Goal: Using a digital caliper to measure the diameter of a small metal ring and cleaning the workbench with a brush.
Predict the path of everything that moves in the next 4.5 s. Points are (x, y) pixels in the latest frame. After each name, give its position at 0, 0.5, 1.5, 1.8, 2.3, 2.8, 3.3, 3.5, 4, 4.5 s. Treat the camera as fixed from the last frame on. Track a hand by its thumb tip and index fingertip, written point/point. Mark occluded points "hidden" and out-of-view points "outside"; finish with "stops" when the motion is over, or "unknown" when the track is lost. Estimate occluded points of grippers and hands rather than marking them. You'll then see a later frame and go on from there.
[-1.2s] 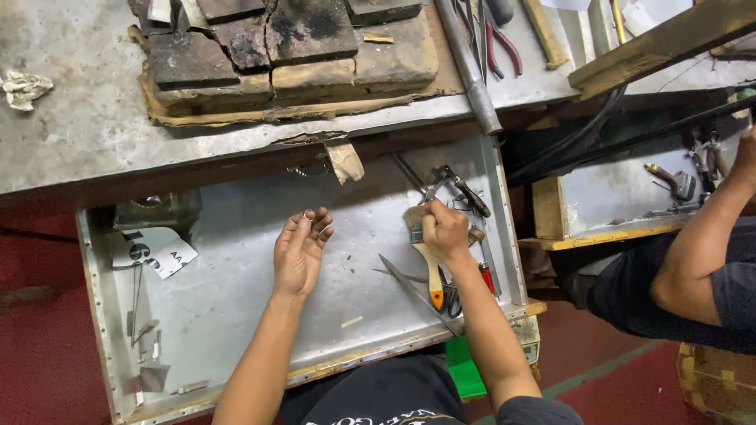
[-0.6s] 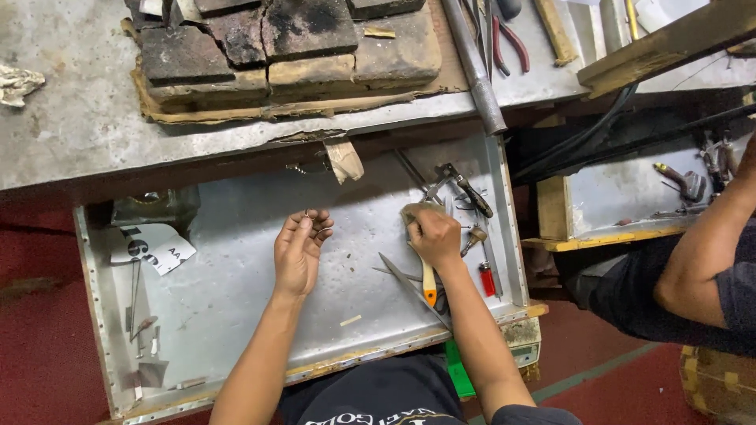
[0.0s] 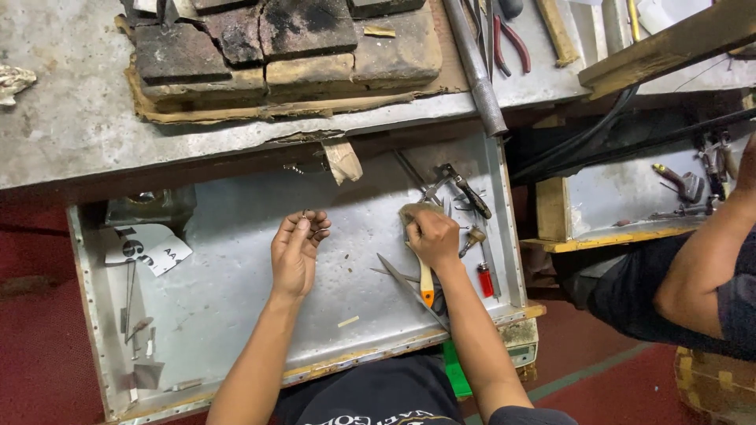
small metal ring: (306, 215) (307, 216) (306, 216) (307, 217) (307, 217) (308, 217) (335, 235) stops
left hand: (304, 222)/(311, 216) (304, 223)/(310, 216) (304, 223)/(310, 218) (305, 224)/(311, 219) (305, 222)/(313, 217) (307, 224)/(314, 218) (339, 239)/(338, 233) (338, 239)/(332, 235) (336, 237)/(313, 222) (338, 240)/(310, 220)
right hand: (419, 220)/(413, 219) (412, 217)/(409, 216) (410, 214)/(405, 211) stops

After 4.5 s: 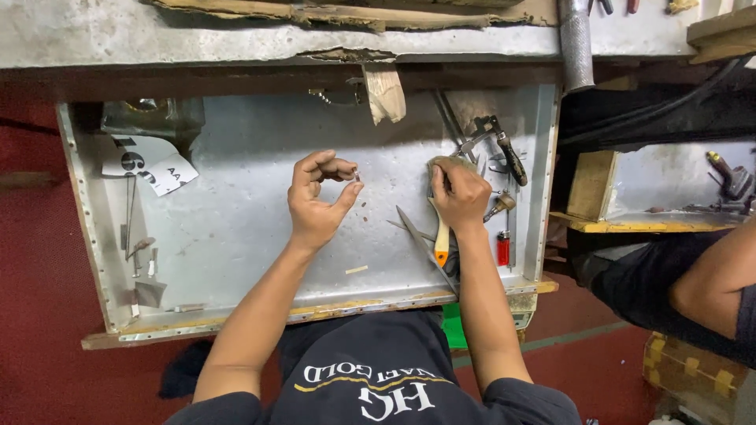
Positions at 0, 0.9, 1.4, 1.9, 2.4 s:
small metal ring: (357, 178) (360, 177) (360, 175) (352, 162) (394, 138)
wide metal-lined workbench drawer: (310, 202) (310, 202) (310, 202) (310, 202) (302, 171)
left hand: (361, 181)/(333, 154) (358, 178)/(356, 174) (352, 174)/(352, 171) (343, 162)/(343, 161) (387, 135)/(388, 132)
right hand: (435, 165)/(436, 165) (434, 164)/(436, 165) (436, 166)/(438, 166) (571, 210)/(564, 207) (548, 196)/(557, 186)

